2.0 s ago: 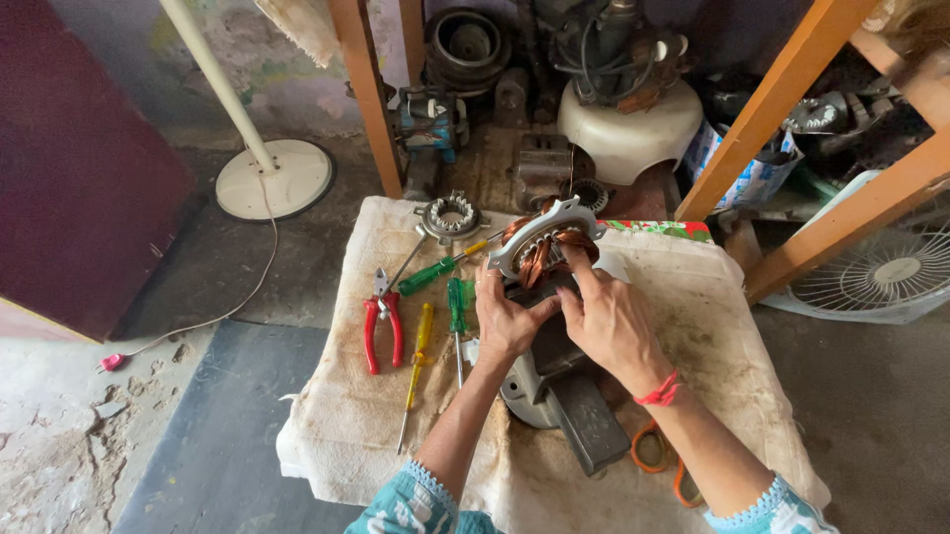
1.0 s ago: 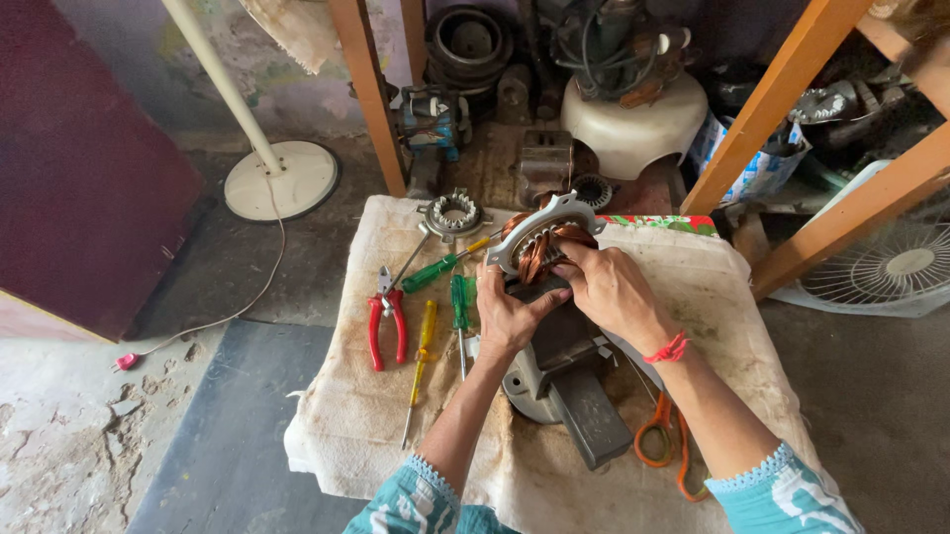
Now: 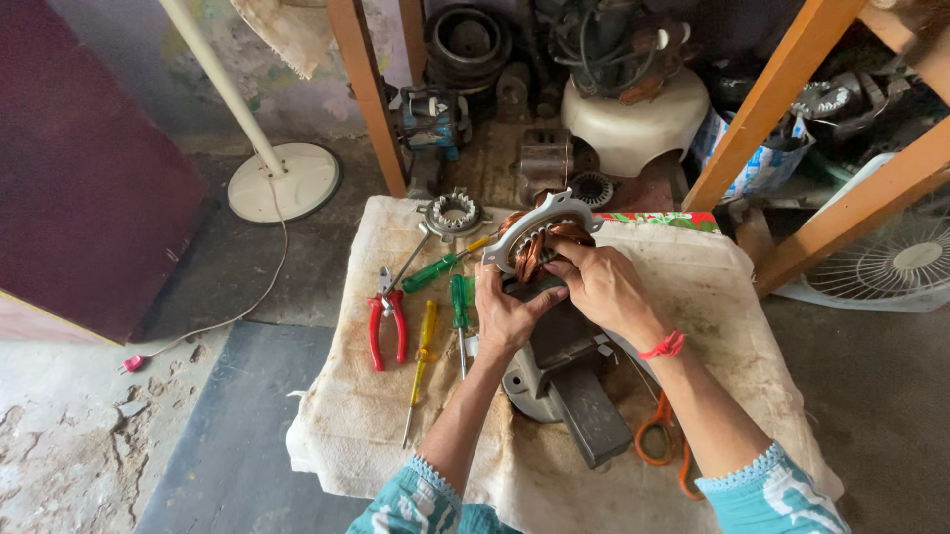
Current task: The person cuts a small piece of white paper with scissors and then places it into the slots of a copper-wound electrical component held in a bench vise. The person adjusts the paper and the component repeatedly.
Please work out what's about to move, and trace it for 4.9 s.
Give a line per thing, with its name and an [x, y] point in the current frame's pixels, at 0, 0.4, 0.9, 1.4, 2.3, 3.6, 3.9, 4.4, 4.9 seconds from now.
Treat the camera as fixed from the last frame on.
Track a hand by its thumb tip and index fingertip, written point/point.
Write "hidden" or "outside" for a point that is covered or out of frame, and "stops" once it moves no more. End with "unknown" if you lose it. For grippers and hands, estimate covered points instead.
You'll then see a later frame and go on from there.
left hand: [565, 291]/[516, 248] [565, 292]/[500, 233] [536, 298]/[514, 227] [524, 286]/[524, 229] [525, 298]/[537, 253] [521, 309]/[480, 284] [520, 307]/[481, 282] [522, 308]/[481, 284] [551, 274]/[493, 225]
right hand: [551, 265]/[545, 243] [572, 289]/[575, 255] [548, 300]/[538, 266] [549, 299]/[538, 262] [560, 301]/[553, 261] [582, 280]/[578, 280] [580, 278]/[576, 282] [588, 268]/[603, 243] [592, 249]/[596, 219]

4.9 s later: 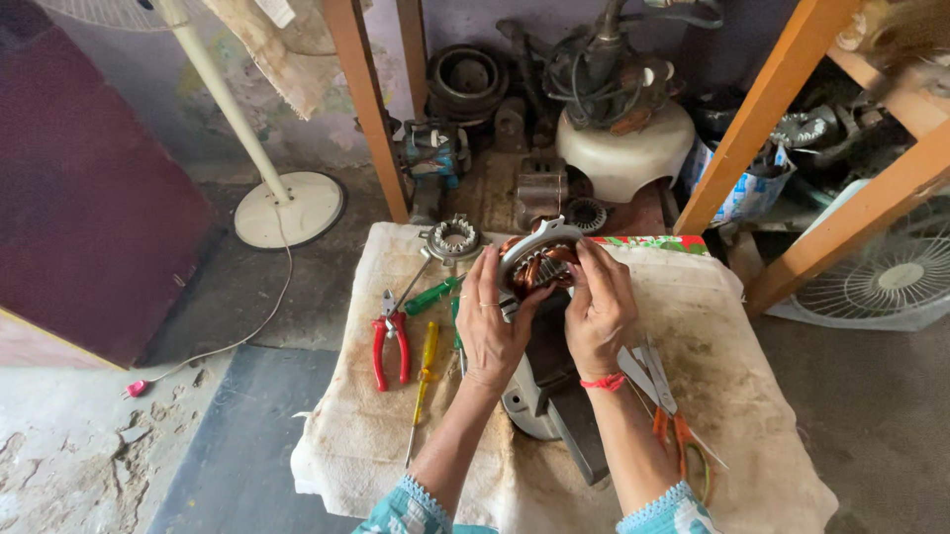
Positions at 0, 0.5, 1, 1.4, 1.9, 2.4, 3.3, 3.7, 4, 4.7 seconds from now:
left hand: [542, 290]/[486, 245] [505, 299]/[470, 261] [529, 329]/[477, 310] [535, 326]/[512, 308] stops
right hand: [581, 265]/[582, 238] [589, 281]/[601, 251] [550, 314]/[566, 305] [554, 311]/[564, 314] [554, 320]/[564, 323] [553, 323]/[561, 331] [544, 271]/[544, 244] [542, 261]/[538, 245] [542, 259]/[540, 243] [543, 265]/[547, 245]

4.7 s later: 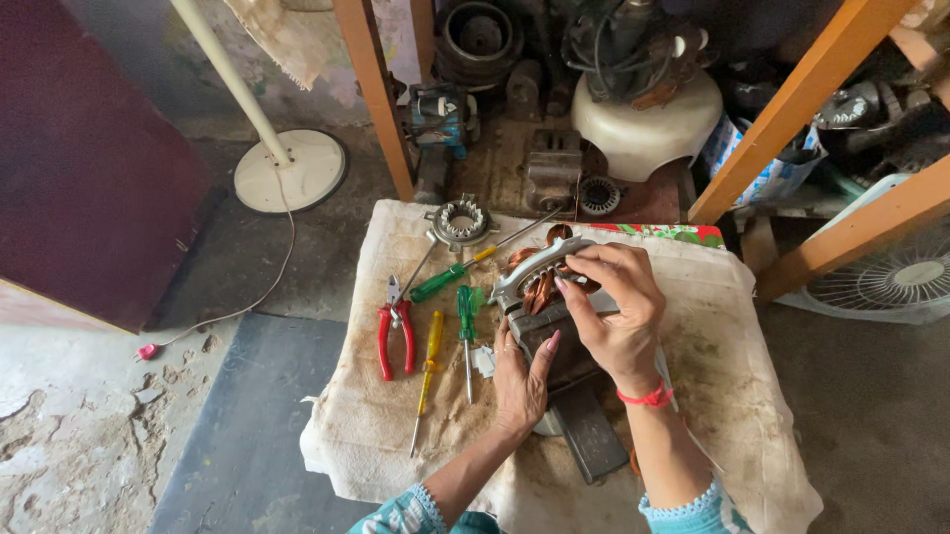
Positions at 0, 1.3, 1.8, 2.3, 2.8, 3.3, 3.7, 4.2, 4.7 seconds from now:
left hand: [555, 337]/[526, 310] [556, 338]/[526, 311] [555, 339]/[526, 313] [554, 338]/[523, 314] [551, 338]/[520, 313] [550, 338]/[521, 313] [552, 338]/[519, 312] [552, 339]/[522, 313] [521, 341]/[502, 320]
right hand: [568, 279]/[574, 259] [568, 275]/[577, 257] [597, 268]/[590, 260] [644, 275]/[640, 261] [597, 279]/[606, 259] [592, 279]/[599, 261] [589, 278]/[599, 263] [598, 280]/[606, 260] [583, 311]/[589, 295]

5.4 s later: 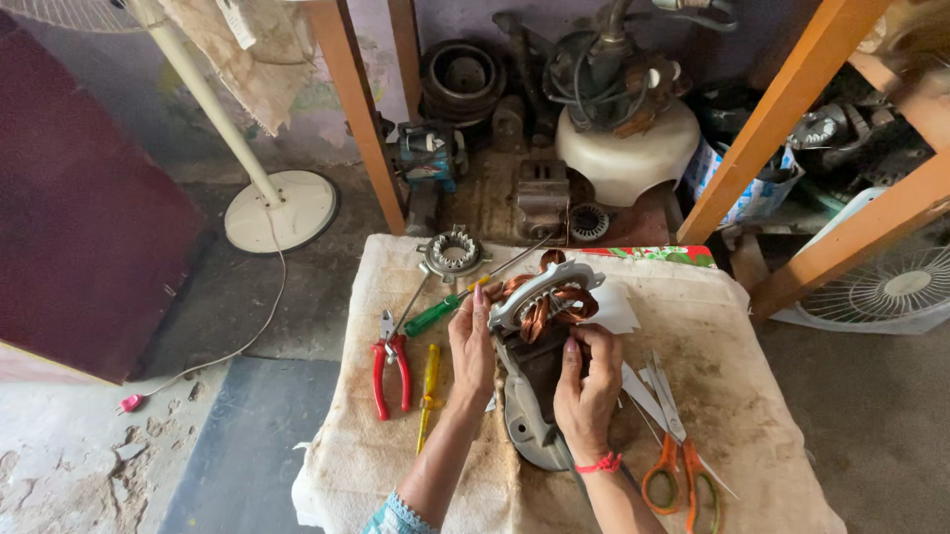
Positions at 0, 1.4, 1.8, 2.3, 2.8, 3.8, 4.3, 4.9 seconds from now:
left hand: [478, 294]/[498, 290] [400, 200]/[365, 190] [582, 203]/[584, 220] [564, 202]/[579, 226] [573, 225]/[581, 232] [522, 266]/[536, 256] [525, 274]/[533, 269] [538, 266]/[545, 259]

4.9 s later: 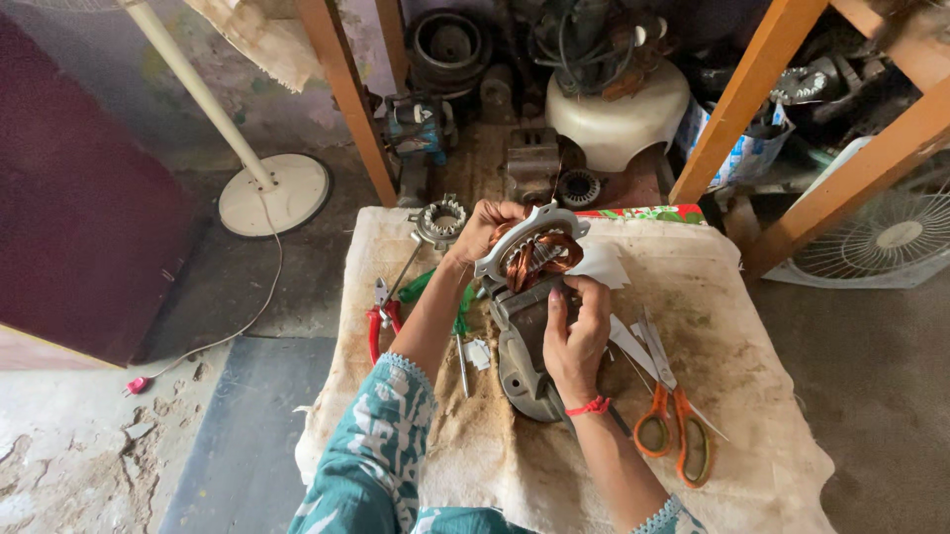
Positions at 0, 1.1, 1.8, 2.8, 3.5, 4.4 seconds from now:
left hand: [527, 227]/[533, 220] [524, 238]/[529, 238] [513, 235]/[544, 224] [462, 240]/[499, 239] [478, 239]/[495, 255] [484, 236]/[510, 240]
right hand: [556, 292]/[570, 280] [549, 262]/[583, 230] [557, 265]/[598, 229] [561, 261]/[589, 234] [563, 262]/[595, 230] [536, 269]/[594, 228]

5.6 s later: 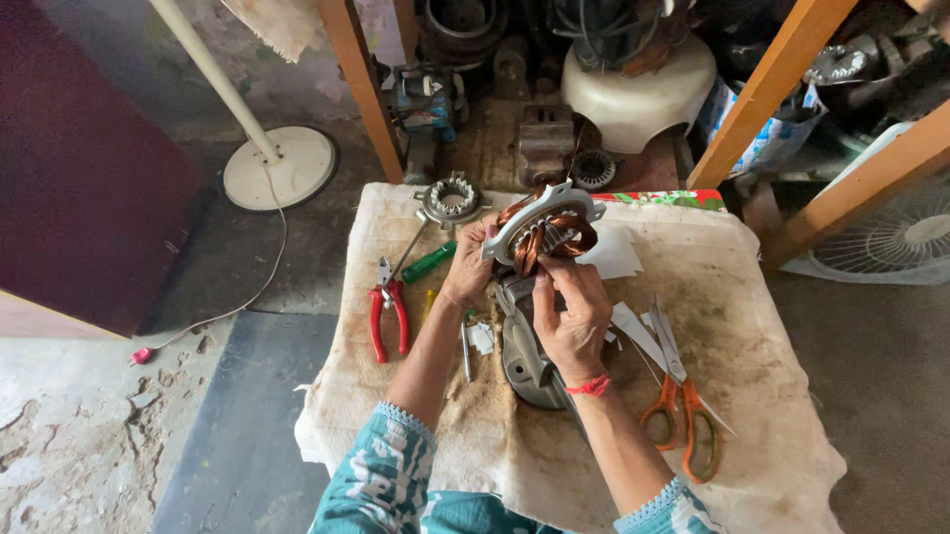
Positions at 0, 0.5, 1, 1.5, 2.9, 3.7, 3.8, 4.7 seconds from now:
left hand: [496, 227]/[520, 227] [495, 227]/[517, 234] [495, 227]/[520, 227] [496, 227]/[518, 233] [496, 232]/[523, 229] [492, 224]/[500, 252] stops
right hand: [544, 274]/[544, 256] [544, 273]/[541, 259] [553, 273]/[551, 256] [552, 273]/[549, 254] [548, 271]/[546, 266] [560, 273]/[555, 253] [560, 273]/[555, 252] [545, 278]/[556, 273]

